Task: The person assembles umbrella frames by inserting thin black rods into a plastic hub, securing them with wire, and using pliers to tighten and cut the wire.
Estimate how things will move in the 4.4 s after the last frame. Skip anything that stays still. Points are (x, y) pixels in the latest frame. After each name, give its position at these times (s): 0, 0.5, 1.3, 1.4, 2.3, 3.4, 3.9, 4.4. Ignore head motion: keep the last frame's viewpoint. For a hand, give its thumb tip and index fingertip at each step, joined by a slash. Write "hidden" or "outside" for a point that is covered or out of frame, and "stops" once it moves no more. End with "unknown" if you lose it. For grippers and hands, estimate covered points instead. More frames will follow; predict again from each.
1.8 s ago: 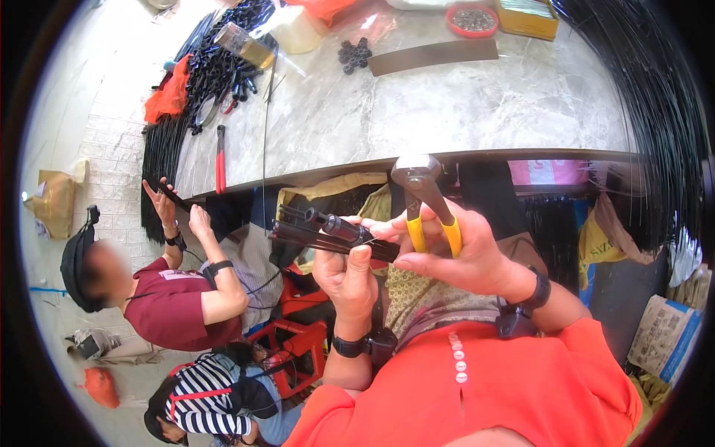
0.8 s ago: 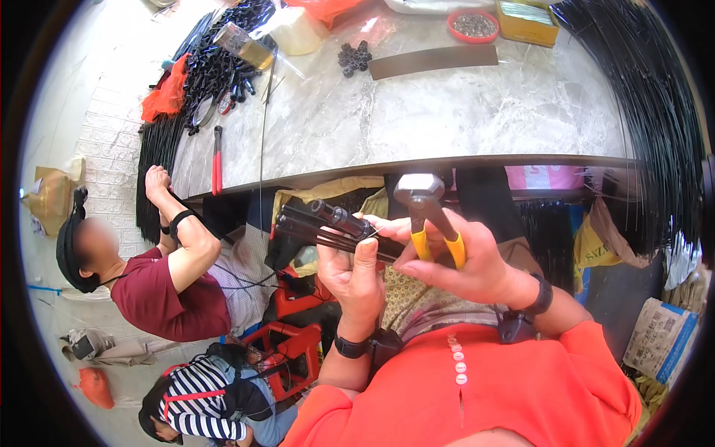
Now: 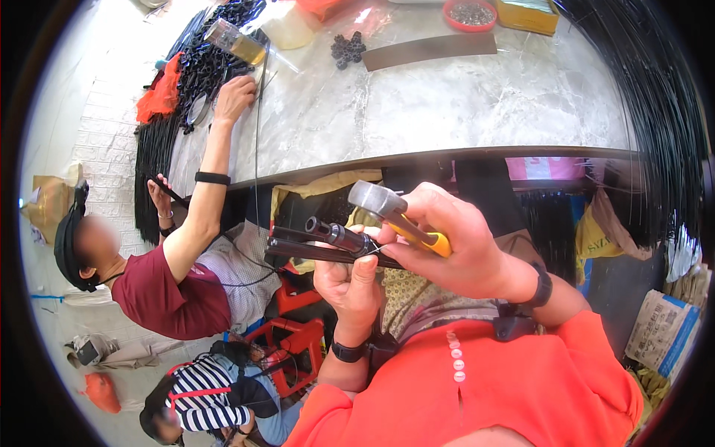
yellow-handled end-cutting pliers: (402, 221) (388, 210) (418, 185) (417, 185) (424, 194) (378, 325) (362, 326) (352, 324)
black umbrella rib bundle with plastic hub: (346, 246) (343, 244) (343, 241) (343, 242) (346, 247) (334, 248) (320, 256) (314, 262)
left hand: (371, 258)/(346, 227) (369, 253)/(343, 225) (368, 248)/(347, 225) (368, 250)/(346, 226) (368, 255)/(351, 227) (361, 252)/(345, 231) (345, 266)/(336, 242) (345, 269)/(327, 247)
right hand: (394, 246)/(393, 219) (387, 240)/(385, 215) (392, 242)/(395, 209) (391, 241)/(395, 208) (394, 246)/(396, 216) (396, 285)/(385, 267) (384, 286)/(380, 274) (378, 288)/(375, 276)

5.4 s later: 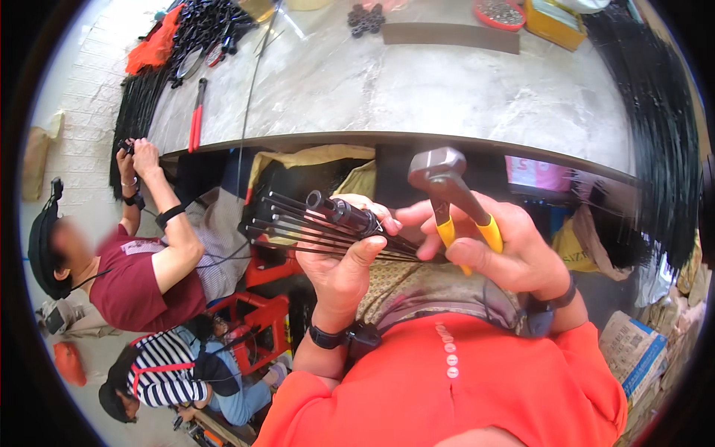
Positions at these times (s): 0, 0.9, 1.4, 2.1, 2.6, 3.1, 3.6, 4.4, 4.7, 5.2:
yellow-handled end-cutting pliers: (456, 205) (471, 258) (457, 259) (461, 268) (439, 261) (419, 246) (435, 231) (445, 227) (438, 233) (434, 235)
black umbrella rib bundle with plastic hub: (349, 228) (384, 228) (375, 227) (373, 232) (363, 224) (351, 212) (352, 219) (361, 227) (353, 223) (354, 222)
left hand: (389, 240)/(367, 209) (420, 240)/(397, 197) (401, 241)/(395, 196) (401, 242)/(392, 206) (386, 231)/(378, 197) (375, 214)/(363, 186) (375, 218)/(366, 191) (384, 235)/(381, 201) (374, 226)/(369, 196) (374, 223)/(367, 195)
right hand: (446, 253)/(426, 216) (481, 287)/(476, 281) (465, 284)/(459, 283) (472, 296)/(464, 290) (441, 290)/(442, 281) (417, 278)/(420, 268) (448, 262)/(451, 239) (463, 257)/(455, 232) (450, 265)/(451, 241) (444, 268)/(436, 231)

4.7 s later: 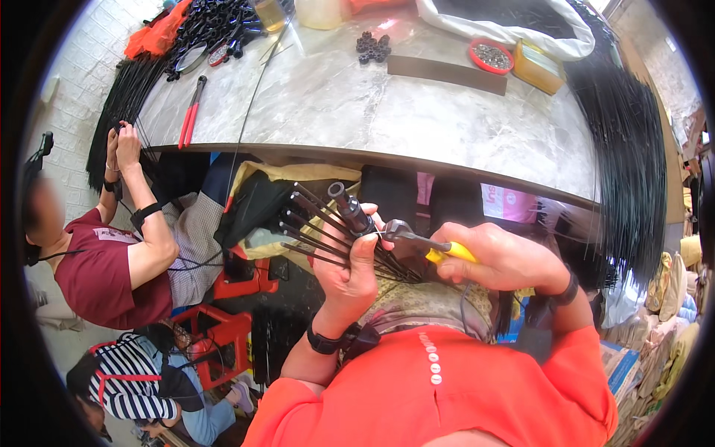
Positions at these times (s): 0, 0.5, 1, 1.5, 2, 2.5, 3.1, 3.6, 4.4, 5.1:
yellow-handled end-cutting pliers: (428, 244) (424, 246) (429, 232) (439, 224) (445, 260) (458, 229) (461, 239) (467, 276) (470, 257) (474, 262)
black umbrella rib bundle with plastic hub: (353, 230) (354, 229) (356, 228) (354, 226) (363, 238) (375, 225) (384, 224) (405, 233) (415, 209) (423, 204)
left hand: (373, 234)/(369, 206) (373, 231)/(367, 205) (377, 231)/(374, 204) (377, 234)/(369, 203) (393, 261)/(383, 224) (403, 248)/(391, 211) (407, 248)/(387, 204) (424, 255)/(421, 215) (428, 227)/(433, 195) (436, 219)/(442, 191)
right hand: (439, 271)/(438, 252) (434, 275)/(425, 243) (447, 240)/(449, 209) (462, 238)/(456, 204) (463, 312)/(466, 276) (488, 238)/(489, 197) (479, 256)/(484, 213) (473, 331)/(469, 308) (469, 290)/(482, 245) (484, 289)/(454, 277)

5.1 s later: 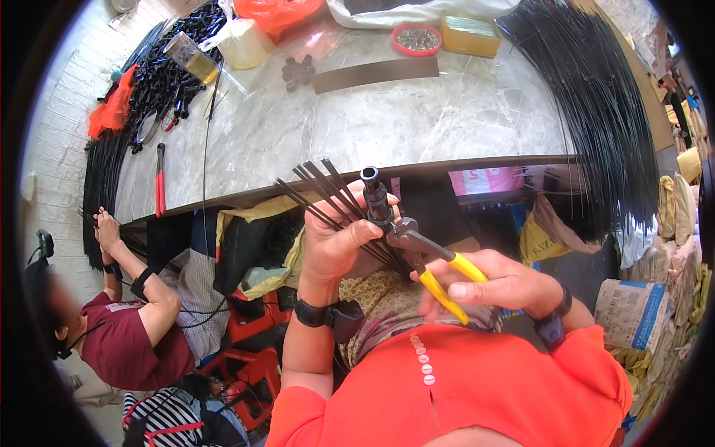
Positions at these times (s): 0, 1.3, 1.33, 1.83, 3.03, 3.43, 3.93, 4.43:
yellow-handled end-cutting pliers: (436, 261) (445, 225) (445, 225) (452, 233) (443, 226) (430, 228) (425, 230) (419, 229)
black umbrella rib bundle with plastic hub: (366, 219) (380, 200) (381, 200) (381, 206) (366, 207) (361, 212) stops
left hand: (381, 231)/(384, 200) (397, 203)/(386, 178) (396, 205)/(387, 179) (397, 213)/(392, 184) (380, 212)/(374, 187) (378, 219)/(368, 195) stops
right hand: (449, 288)/(421, 280) (462, 254)/(457, 211) (462, 255)/(457, 212) (465, 266)/(450, 222) (455, 258)/(449, 244) (440, 256)/(427, 205) (434, 254)/(424, 204) (424, 253)/(419, 205)

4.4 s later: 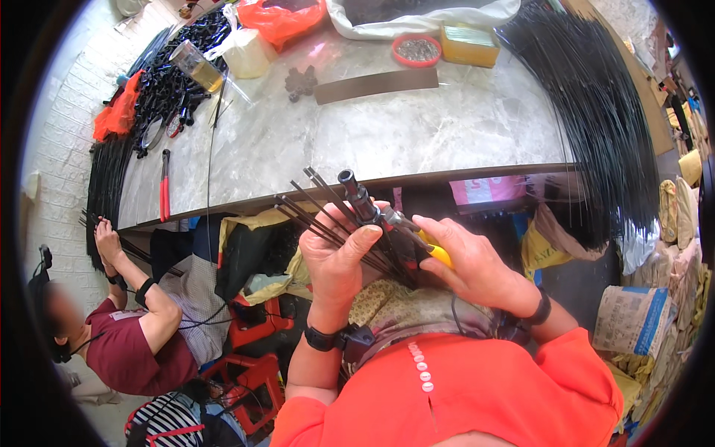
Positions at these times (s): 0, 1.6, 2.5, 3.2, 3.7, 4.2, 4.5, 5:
yellow-handled end-cutting pliers: (420, 240) (407, 242) (468, 97) (465, 101) (431, 88) (462, 74) (456, 76) (475, 100)
black umbrella rib bundle with plastic hub: (360, 222) (337, 243) (306, 222) (319, 216) (345, 219) (351, 192) stops
left hand: (378, 228)/(366, 205) (351, 247)/(343, 225) (314, 231)/(319, 211) (328, 223)/(327, 202) (352, 229)/(346, 213) (362, 202)/(357, 183) (356, 202)/(353, 184) (365, 202)/(357, 188)
right hand: (425, 264)/(420, 216) (415, 263)/(404, 229) (451, 96)/(445, 94) (446, 100)/(442, 98) (420, 95)/(414, 92) (442, 78)/(434, 79) (441, 82)/(432, 83) (470, 88)/(460, 81)

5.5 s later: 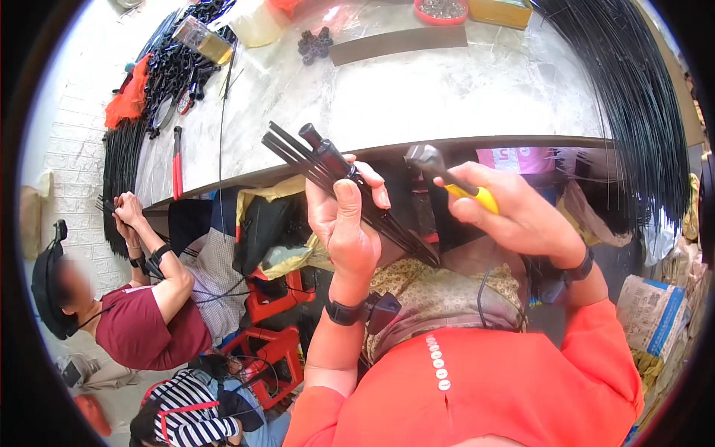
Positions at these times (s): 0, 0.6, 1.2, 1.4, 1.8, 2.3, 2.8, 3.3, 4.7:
yellow-handled end-cutting pliers: (452, 181) (397, 195) (397, 196) (398, 194) (399, 192) (402, 186) (461, 123) (519, 56) (513, 58)
black umbrella rib bundle with plastic hub: (341, 179) (331, 190) (334, 191) (335, 190) (339, 188) (341, 182) (344, 181) (368, 147) (397, 153)
left hand: (344, 185)/(347, 158) (338, 193)/(329, 166) (339, 193)/(330, 169) (341, 191)/(330, 168) (347, 191)/(335, 168) (356, 186)/(344, 165) (337, 179)/(341, 157) (360, 143)/(380, 135) (440, 179)/(428, 170)
right hand: (456, 209)/(454, 187) (405, 218)/(401, 180) (404, 215)/(400, 176) (408, 212)/(403, 177) (410, 209)/(409, 182) (407, 199)/(416, 185) (458, 148)/(463, 133) (513, 69)/(534, 55) (521, 70)/(534, 56)

